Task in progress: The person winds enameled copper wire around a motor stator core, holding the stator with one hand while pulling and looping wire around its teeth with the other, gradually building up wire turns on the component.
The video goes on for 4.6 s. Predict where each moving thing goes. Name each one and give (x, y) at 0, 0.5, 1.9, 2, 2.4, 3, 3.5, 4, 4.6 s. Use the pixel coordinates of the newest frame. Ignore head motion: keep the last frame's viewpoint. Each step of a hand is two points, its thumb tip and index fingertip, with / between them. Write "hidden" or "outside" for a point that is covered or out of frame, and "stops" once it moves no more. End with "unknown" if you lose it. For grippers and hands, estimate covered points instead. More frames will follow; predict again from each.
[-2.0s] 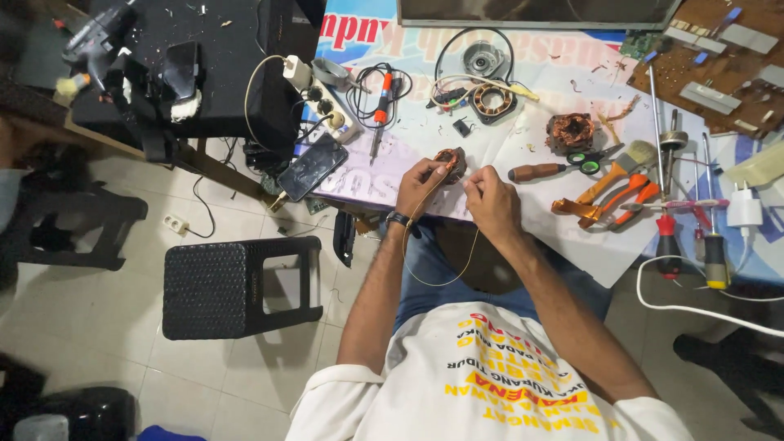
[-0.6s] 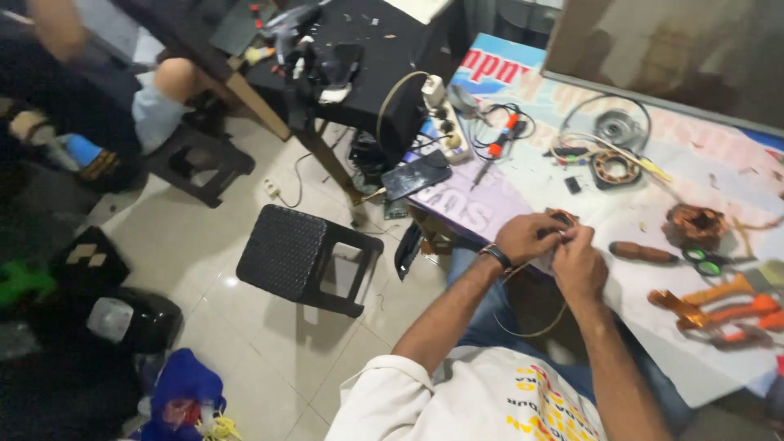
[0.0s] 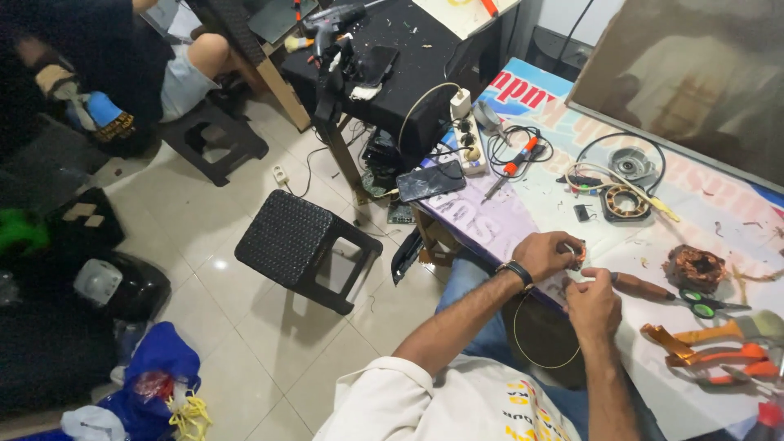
thin enameled copper wire strand: (539, 364) (543, 339) (613, 284) (601, 288) (612, 292) (635, 301) (610, 315) (592, 325) (588, 330)
left hand: (574, 256)/(581, 246) (579, 262)/(587, 245) (577, 259)/(580, 251) (578, 259)/(581, 249) (582, 264)/(579, 254) (577, 266)/(584, 258) (581, 265)/(588, 258) (585, 268)/(589, 260) (583, 273)/(588, 269)
right hand: (573, 283)/(583, 276) (576, 282)/(580, 281) (642, 293)/(644, 291) (624, 311)/(629, 307) (607, 311)/(587, 302) (682, 357)/(662, 348) outside/(760, 384) (601, 383)/(584, 369) (587, 389)/(571, 391)

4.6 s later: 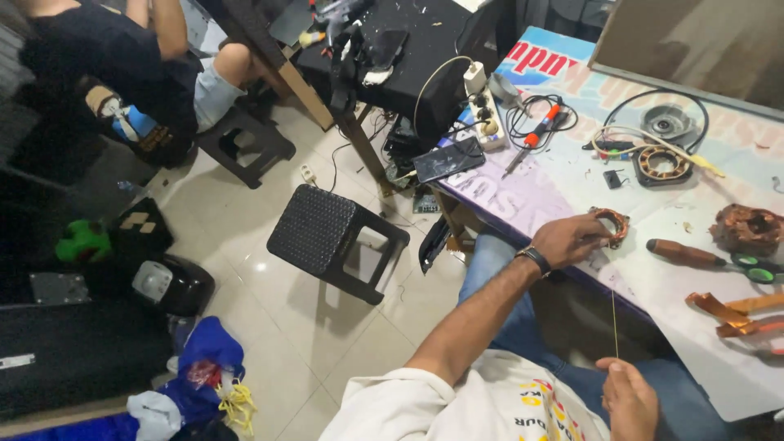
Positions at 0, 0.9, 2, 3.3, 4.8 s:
thin enameled copper wire strand: (614, 300) hidden (610, 358) (565, 335) (570, 324)
left hand: (606, 241)/(612, 236) (617, 240)/(620, 235) (607, 232)/(609, 237) (603, 231)/(613, 226) (605, 234)/(618, 215)

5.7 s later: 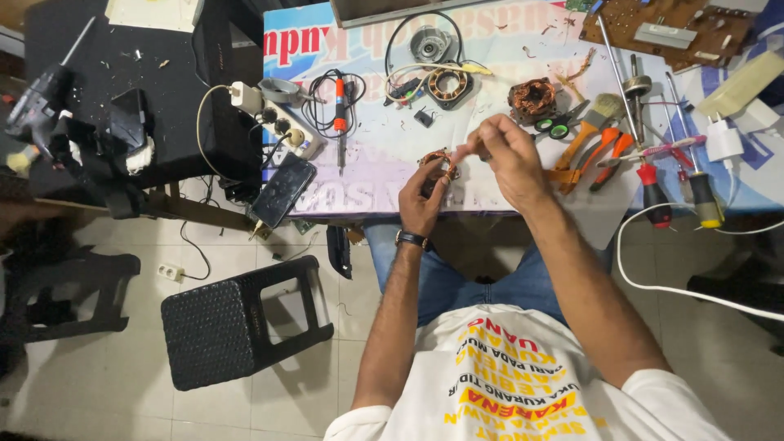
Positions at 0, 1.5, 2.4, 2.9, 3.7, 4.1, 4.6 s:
thin enameled copper wire strand: (451, 174) (490, 243) (504, 243) (514, 252) (546, 285) (562, 247) (413, 191)
left hand: (447, 178)/(439, 158) (448, 180)/(445, 174) (450, 179)/(448, 175) (450, 179)/(446, 172) (449, 181)/(446, 172) (437, 182)/(436, 173) (433, 179)/(430, 168)
right hand: (478, 130)/(471, 139) (538, 323)/(531, 335) (559, 321)/(555, 335) (579, 336)/(567, 338) (633, 400)/(619, 384) (586, 326)/(577, 317) (488, 200)/(481, 202)

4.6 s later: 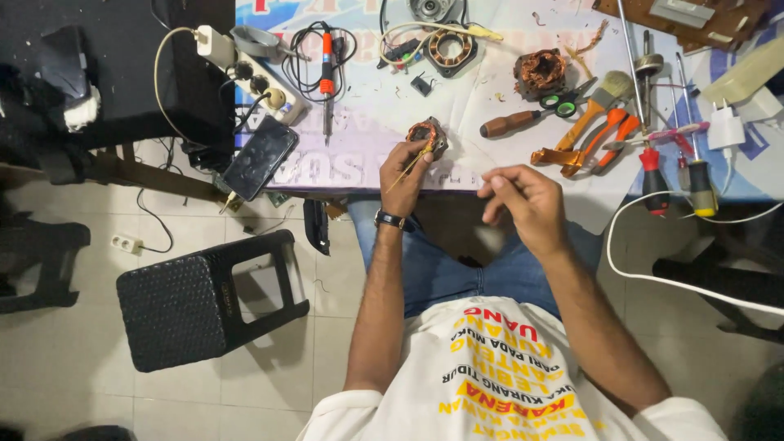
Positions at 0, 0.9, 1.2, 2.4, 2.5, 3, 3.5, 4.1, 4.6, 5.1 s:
thin enameled copper wire strand: (410, 167) (432, 161) (429, 161) (446, 166) (446, 157) (445, 161) (455, 160) (473, 151) (453, 189) (447, 195)
left hand: (431, 154)/(428, 142) (434, 155)/(429, 141) (434, 156)/(430, 143) (442, 161)/(442, 147) (443, 161)/(443, 148) (442, 159)/(441, 136) stops
right hand: (495, 180)/(486, 181) (450, 160)/(443, 160) (447, 162)/(442, 162) (466, 157)/(460, 157) (462, 161)/(460, 157) (456, 166)/(454, 163) (465, 164)/(462, 153) (509, 132)/(507, 139) (448, 139)/(449, 144) (467, 133)/(463, 137)

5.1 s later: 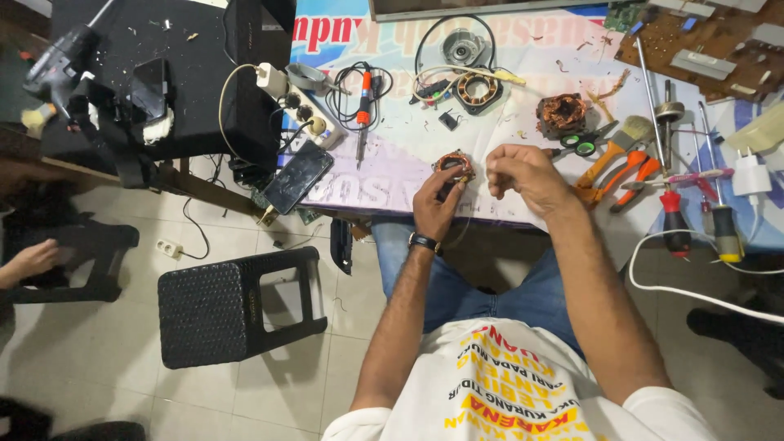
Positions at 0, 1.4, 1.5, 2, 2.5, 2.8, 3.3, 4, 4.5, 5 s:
thin enameled copper wire strand: (467, 223) (493, 206) (497, 200) (513, 215) (504, 249) (509, 249) (523, 244) hidden hidden hidden
left hand: (462, 184)/(461, 167) (466, 181)/(463, 177) (465, 181)/(462, 177) (465, 182)/(463, 179) (463, 184)/(463, 180) (464, 185)/(462, 183) (468, 185)/(467, 176) stops
right hand: (489, 167)/(485, 170) (517, 216)/(529, 238) (524, 212)/(536, 237) (545, 240)/(551, 272) (535, 323)/(550, 352) (537, 320)/(568, 342) (558, 321)/(590, 349) unknown

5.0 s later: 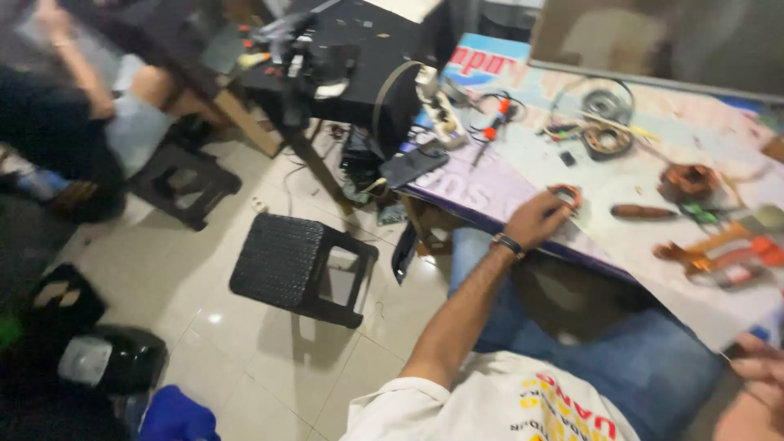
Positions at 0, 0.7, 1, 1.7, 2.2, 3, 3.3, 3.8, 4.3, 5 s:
thin enameled copper wire strand: hidden (625, 258) (683, 258) (611, 292) (606, 225) (584, 228) (583, 255) (574, 215) stops
right hand: outside (674, 384)/(667, 380) (722, 322)/(728, 320) (630, 233)/(627, 231) (618, 231)/(620, 237) (597, 235)/(593, 237) (593, 225)/(592, 229) (580, 214)/(583, 218) (573, 214)/(577, 218) (573, 217)/(578, 216)

